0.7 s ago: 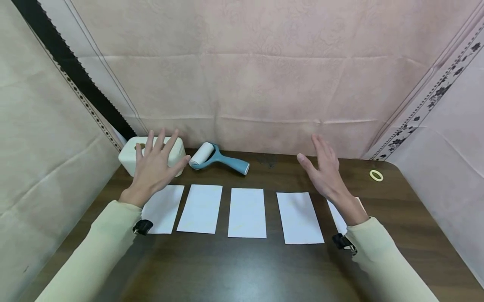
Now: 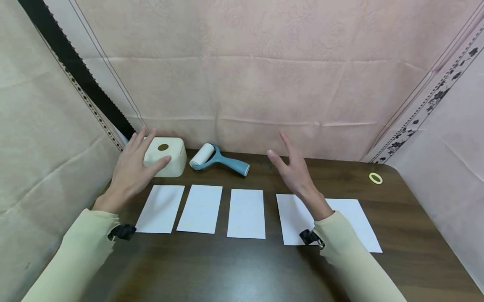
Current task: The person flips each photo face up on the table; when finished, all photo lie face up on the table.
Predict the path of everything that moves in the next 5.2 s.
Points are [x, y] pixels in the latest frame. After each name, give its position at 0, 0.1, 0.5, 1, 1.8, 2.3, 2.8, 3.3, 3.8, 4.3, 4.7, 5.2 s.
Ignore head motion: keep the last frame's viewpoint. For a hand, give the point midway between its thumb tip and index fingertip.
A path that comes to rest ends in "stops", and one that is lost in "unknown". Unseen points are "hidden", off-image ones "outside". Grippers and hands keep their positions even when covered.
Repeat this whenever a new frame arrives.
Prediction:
left hand: [160, 143] [156, 143] [149, 150] [149, 167] [157, 192] [156, 203] [156, 212] [157, 215] [157, 214] [156, 214] [153, 220] [156, 204]
right hand: [274, 141] [269, 141] [248, 144] [228, 151] [203, 165] [189, 177] [179, 190] [177, 197] [177, 202] [176, 199] [175, 201] [171, 198]

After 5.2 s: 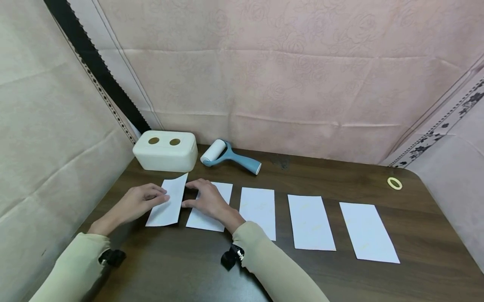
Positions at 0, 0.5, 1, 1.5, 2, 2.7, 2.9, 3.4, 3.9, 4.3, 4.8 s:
sunset landscape photo: [168, 201] [168, 203] [168, 204] [170, 194] [169, 188] [168, 187] [168, 189] [168, 193] [168, 197] stops
left hand: [166, 199] [175, 192] [175, 194] [168, 184] [160, 177] [152, 176] [152, 179] [153, 185] [154, 190] [154, 192] [155, 194]

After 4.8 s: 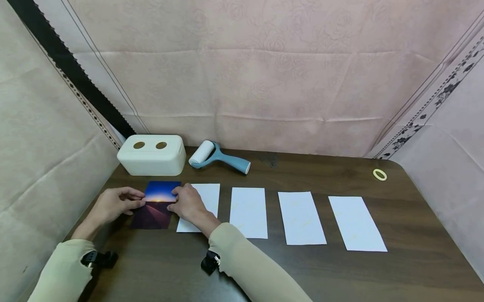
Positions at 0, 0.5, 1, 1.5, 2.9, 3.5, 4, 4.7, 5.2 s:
left hand: [143, 200] [142, 199] [150, 192] [173, 200] [194, 221] [193, 219] [194, 218] [196, 214] [201, 198]
right hand: [169, 201] [167, 200] [174, 193] [194, 188] [217, 197] [217, 209] [215, 209] [212, 202] [207, 202]

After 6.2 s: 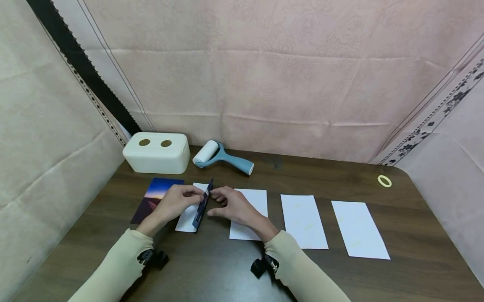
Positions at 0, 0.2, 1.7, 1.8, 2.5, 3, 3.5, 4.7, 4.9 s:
blue-toned group photo: [196, 207] [197, 205] [204, 192] [203, 192] [204, 199] stops
left hand: [202, 195] [200, 193] [185, 182] [185, 183] [189, 193] [189, 197] [189, 198] [194, 191] [202, 190]
right hand: [207, 203] [207, 203] [217, 189] [217, 189] [217, 194] [216, 198] [214, 199] [225, 182] [233, 181]

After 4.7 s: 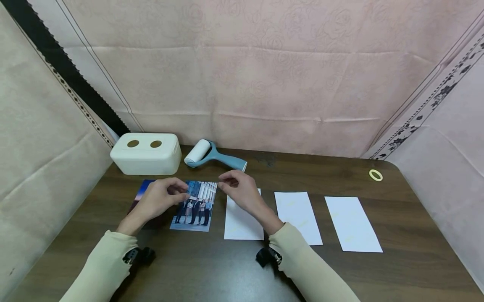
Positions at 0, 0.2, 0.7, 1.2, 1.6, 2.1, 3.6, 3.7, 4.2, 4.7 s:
left hand: [187, 192] [194, 190] [219, 195] [234, 207] [240, 214] [241, 222] stops
right hand: [218, 182] [226, 181] [245, 185] [256, 191] [260, 197] [260, 201] [260, 208] stops

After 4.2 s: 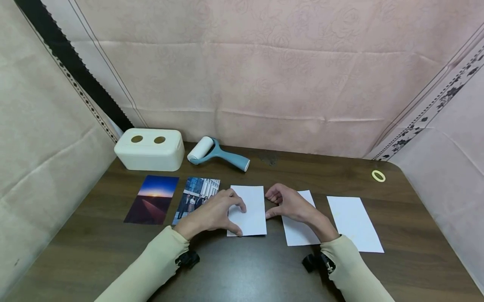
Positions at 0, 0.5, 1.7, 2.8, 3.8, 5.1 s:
family portrait photo: [248, 211] [248, 209] [241, 210] [243, 198] [252, 192] [249, 201]
left hand: [243, 223] [244, 221] [246, 200] [238, 189] [233, 183] [232, 193]
right hand: [264, 206] [262, 205] [249, 204] [247, 199] [262, 186] [260, 195]

